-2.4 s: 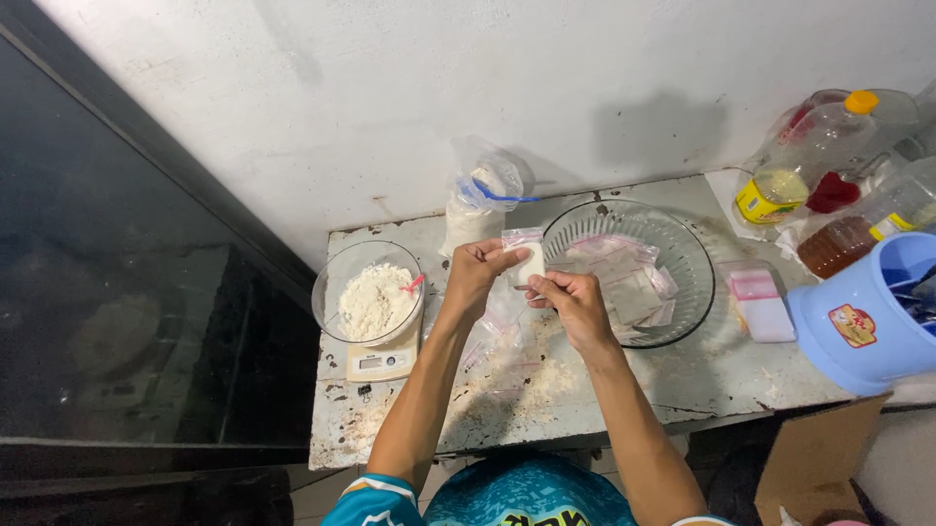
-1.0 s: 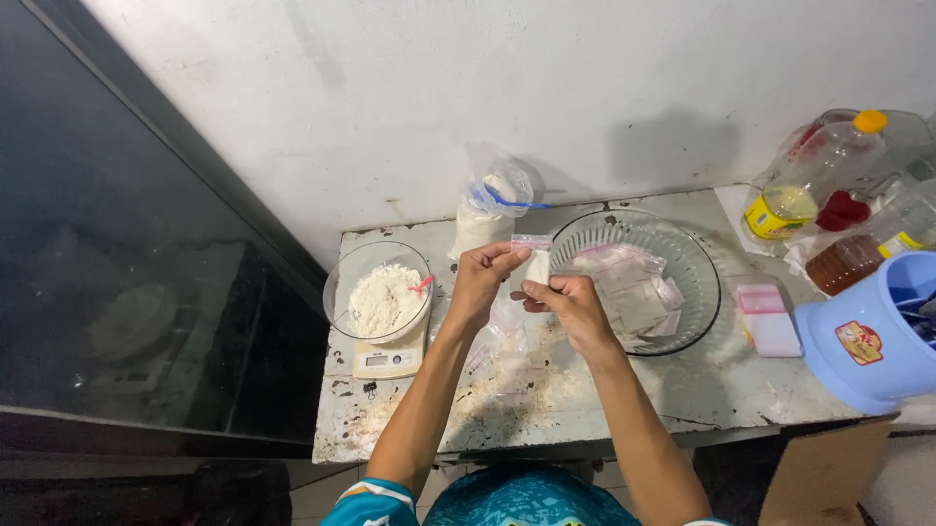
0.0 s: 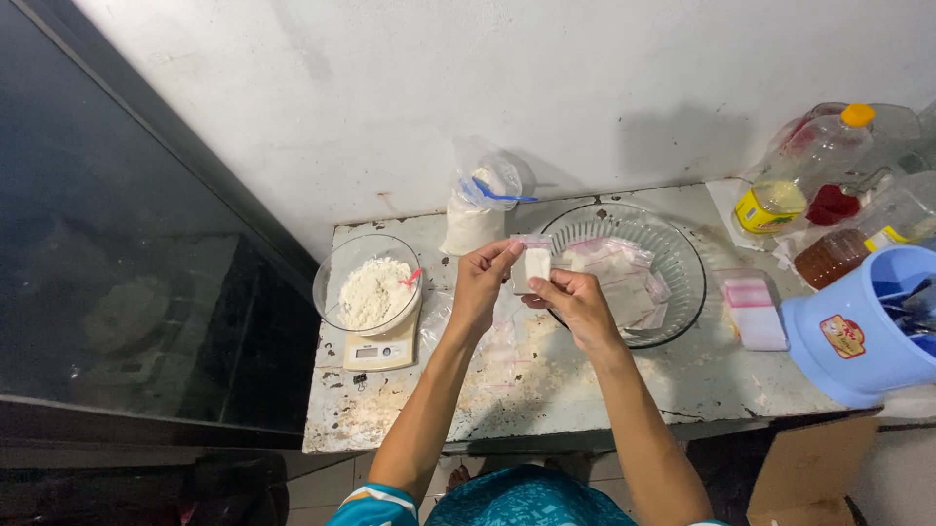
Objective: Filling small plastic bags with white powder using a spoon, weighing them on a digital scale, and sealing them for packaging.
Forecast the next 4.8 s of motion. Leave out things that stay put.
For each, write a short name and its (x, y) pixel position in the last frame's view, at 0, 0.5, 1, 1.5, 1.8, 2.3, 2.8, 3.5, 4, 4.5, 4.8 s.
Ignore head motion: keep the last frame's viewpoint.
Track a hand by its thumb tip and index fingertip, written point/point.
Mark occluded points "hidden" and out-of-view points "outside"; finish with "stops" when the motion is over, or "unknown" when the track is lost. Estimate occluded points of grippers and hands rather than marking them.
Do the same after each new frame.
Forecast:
small zip bag of white powder: (532, 263) (537, 261) (521, 254) (520, 250) (523, 253) (537, 256) (543, 262) (557, 266) (589, 262) (617, 277) (593, 263)
left hand: (521, 245)/(525, 240) (535, 240)/(538, 237) (517, 236)/(519, 231) (522, 232)/(524, 227) (521, 238)/(523, 231) (524, 245)/(528, 244) (540, 249)/(541, 241) (553, 283)/(548, 261) (558, 284)/(550, 257) (486, 287)/(481, 274) (486, 308)/(481, 293)
right hand: (527, 279)/(524, 282) (532, 265)/(532, 273) (519, 253)/(525, 263) (518, 243)/(525, 250) (522, 238)/(528, 243) (548, 240)/(546, 243) (548, 250)/(551, 247) (562, 253)/(564, 254) (604, 250)/(603, 249) (621, 266)/(627, 258) (593, 254)/(605, 240)

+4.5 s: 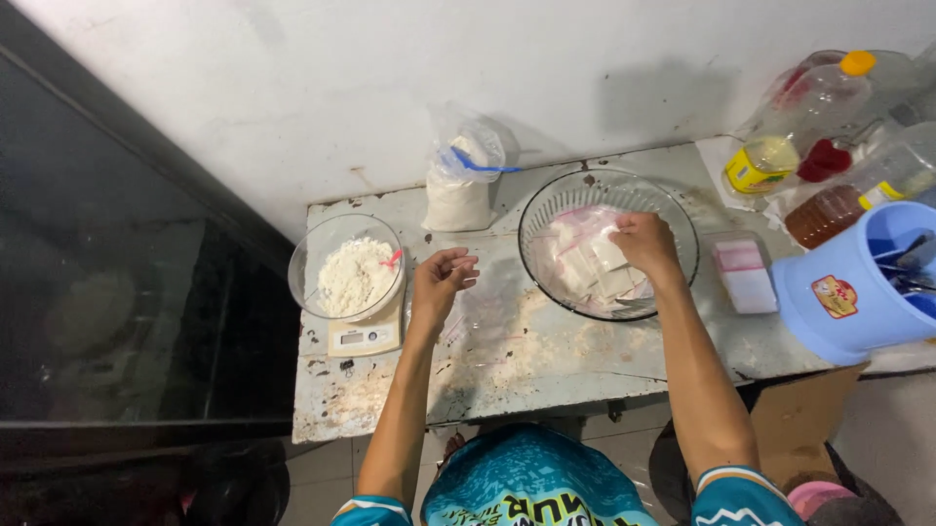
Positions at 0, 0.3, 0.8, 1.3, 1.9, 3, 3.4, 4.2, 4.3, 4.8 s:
small zip bag of white powder: (607, 245) (583, 233) hidden hidden hidden hidden hidden hidden hidden hidden
small clear zip bag: hidden hidden (468, 287) (466, 265) (445, 260) (443, 260) (446, 255) (454, 248) (454, 250) (447, 252)
left hand: (472, 265)/(467, 251) (474, 285)/(468, 270) (481, 290)/(472, 280) (453, 258)/(451, 255) (428, 249)/(424, 251) (438, 256)/(441, 252) (441, 251)/(442, 257) (457, 255)/(449, 223) (459, 256)/(449, 223) (459, 263)/(444, 230)
right hand: (611, 234)/(617, 226) (584, 224)/(595, 209) (484, 246)/(485, 232) (488, 233)/(485, 227) (463, 255)/(461, 255) (451, 259)/(450, 259) (455, 255)/(453, 254) (458, 248)/(462, 245) (462, 247)/(465, 242) (450, 255)/(443, 252)

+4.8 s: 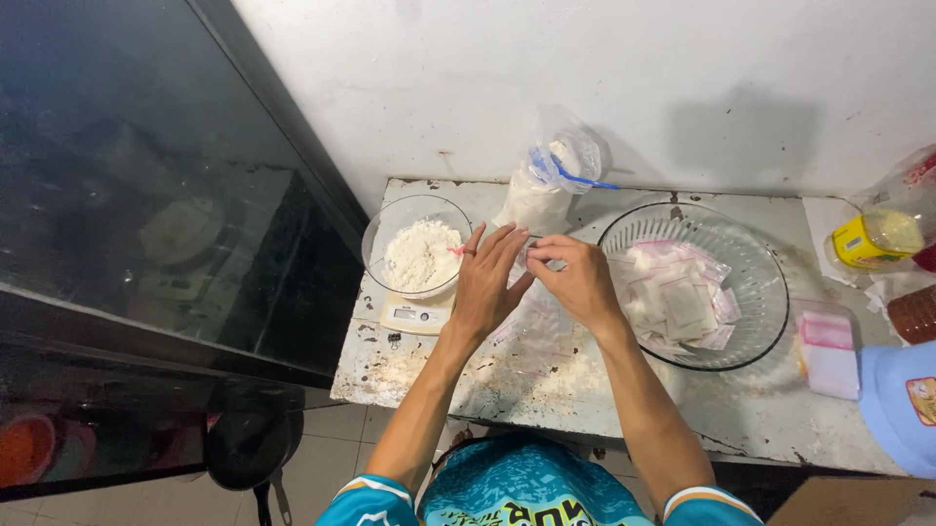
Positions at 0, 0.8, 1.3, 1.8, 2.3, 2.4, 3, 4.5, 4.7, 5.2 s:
small clear zip bag: (526, 257) (465, 254) (396, 254) (389, 253) (399, 255) (404, 258) (411, 263) (378, 261) (377, 262) (370, 258)
small pink plastic spoon: (458, 250) (458, 250) (456, 251) (446, 258) (460, 236) (463, 228) (423, 251) (418, 279) (412, 278) (435, 253)
left hand: (534, 270)/(530, 234) (467, 261)/(450, 236) (414, 245)/(392, 228) (407, 246)/(386, 229) (419, 254)/(397, 234) (423, 256)/(402, 234) (432, 258)/(412, 236) (399, 252)/(375, 235) (397, 252)/(372, 236) (386, 250)/(363, 234)
right hand: (529, 261)/(524, 256) (489, 238)/(485, 236) (464, 248)/(462, 239) (452, 252)/(450, 246) (483, 232)/(482, 226) (487, 220)/(487, 215) (433, 248)/(424, 243) (433, 273)/(424, 268) (430, 269)/(423, 267) (460, 251)/(456, 246)

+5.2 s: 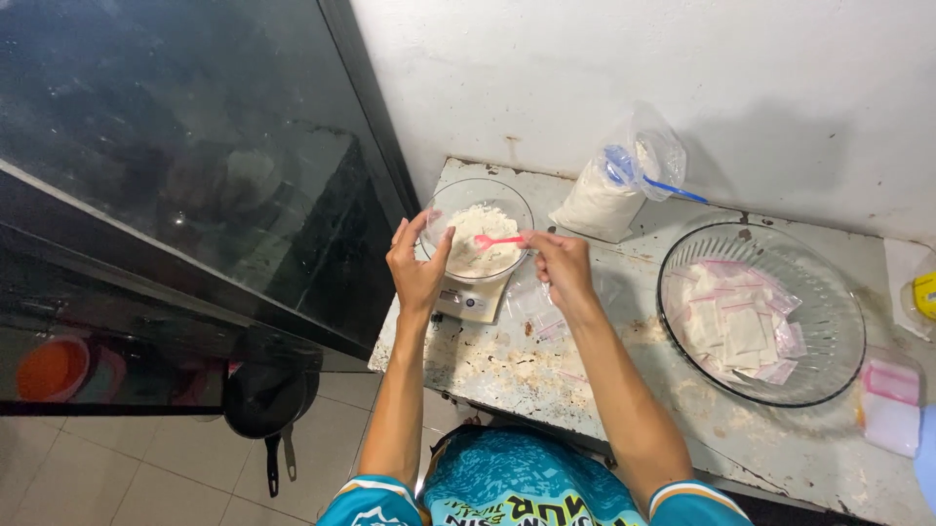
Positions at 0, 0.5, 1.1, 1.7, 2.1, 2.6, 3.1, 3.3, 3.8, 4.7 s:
small clear zip bag: (437, 235) (471, 238) (458, 241) (480, 236) (522, 243) (585, 258) (632, 277) (646, 285) (671, 301) (702, 305)
small pink plastic spoon: (502, 240) (509, 215) (525, 220) (517, 240) stops
left hand: (454, 230)/(434, 210) (491, 238)/(471, 213) (476, 237)/(459, 215) (497, 238)/(480, 215) (535, 249)/(523, 219) (574, 248)/(576, 241) (625, 271)/(628, 263) (638, 281)/(640, 272) (670, 292)/(667, 283) (726, 307)/(726, 307)
right hand: (527, 242)/(522, 236) (539, 214)/(532, 209) (540, 217)/(535, 213) (530, 227)/(544, 211) (536, 246)/(535, 241) (606, 249)/(604, 248) (650, 276)/(648, 271) (665, 286)/(663, 282) (686, 299)/(686, 295) (731, 290)/(721, 298)

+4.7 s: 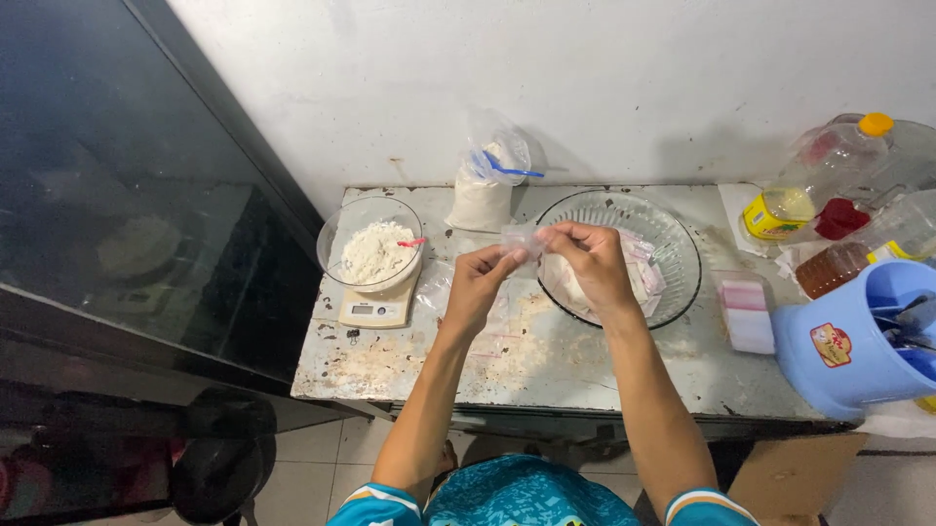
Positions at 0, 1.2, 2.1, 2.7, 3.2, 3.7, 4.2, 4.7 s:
small clear zip bag: (522, 247) (479, 216) (484, 200) (505, 199) (552, 214) (561, 224) stops
left hand: (538, 244)/(539, 244) (502, 222)/(498, 215) (504, 208)/(500, 193) (510, 215)/(508, 201) (550, 232)/(552, 219) (552, 241)/(554, 230) (546, 227)/(547, 212) (549, 223)/(551, 207)
right hand: (539, 230)/(536, 239) (497, 236)/(490, 232) (502, 218)/(495, 222) (519, 215)/(516, 227) (561, 236)/(558, 240) (569, 243)/(565, 244) stops

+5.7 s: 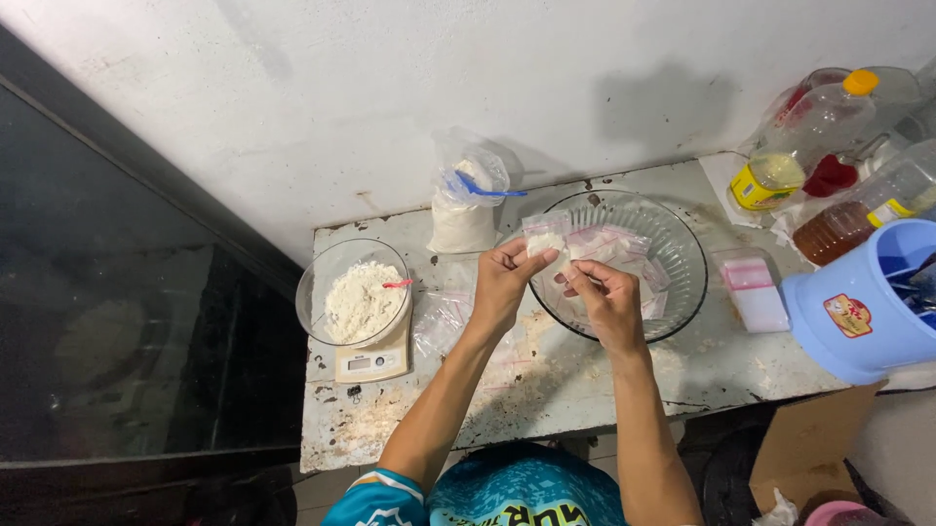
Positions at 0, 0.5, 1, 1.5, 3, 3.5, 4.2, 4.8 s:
left hand: (554, 257)/(551, 239) (532, 249)/(531, 234) (533, 250)/(530, 236) (533, 252)/(526, 237) (538, 246)/(524, 238) (541, 251)/(525, 238) (532, 240)/(517, 233) (542, 249)/(526, 237)
right hand: (566, 270)/(560, 274) (562, 263)/(558, 269) (544, 244)/(542, 255) (545, 246)/(549, 241) (557, 250)/(553, 238) (561, 242)/(556, 233) (558, 242)/(550, 238) (556, 238)/(547, 238)

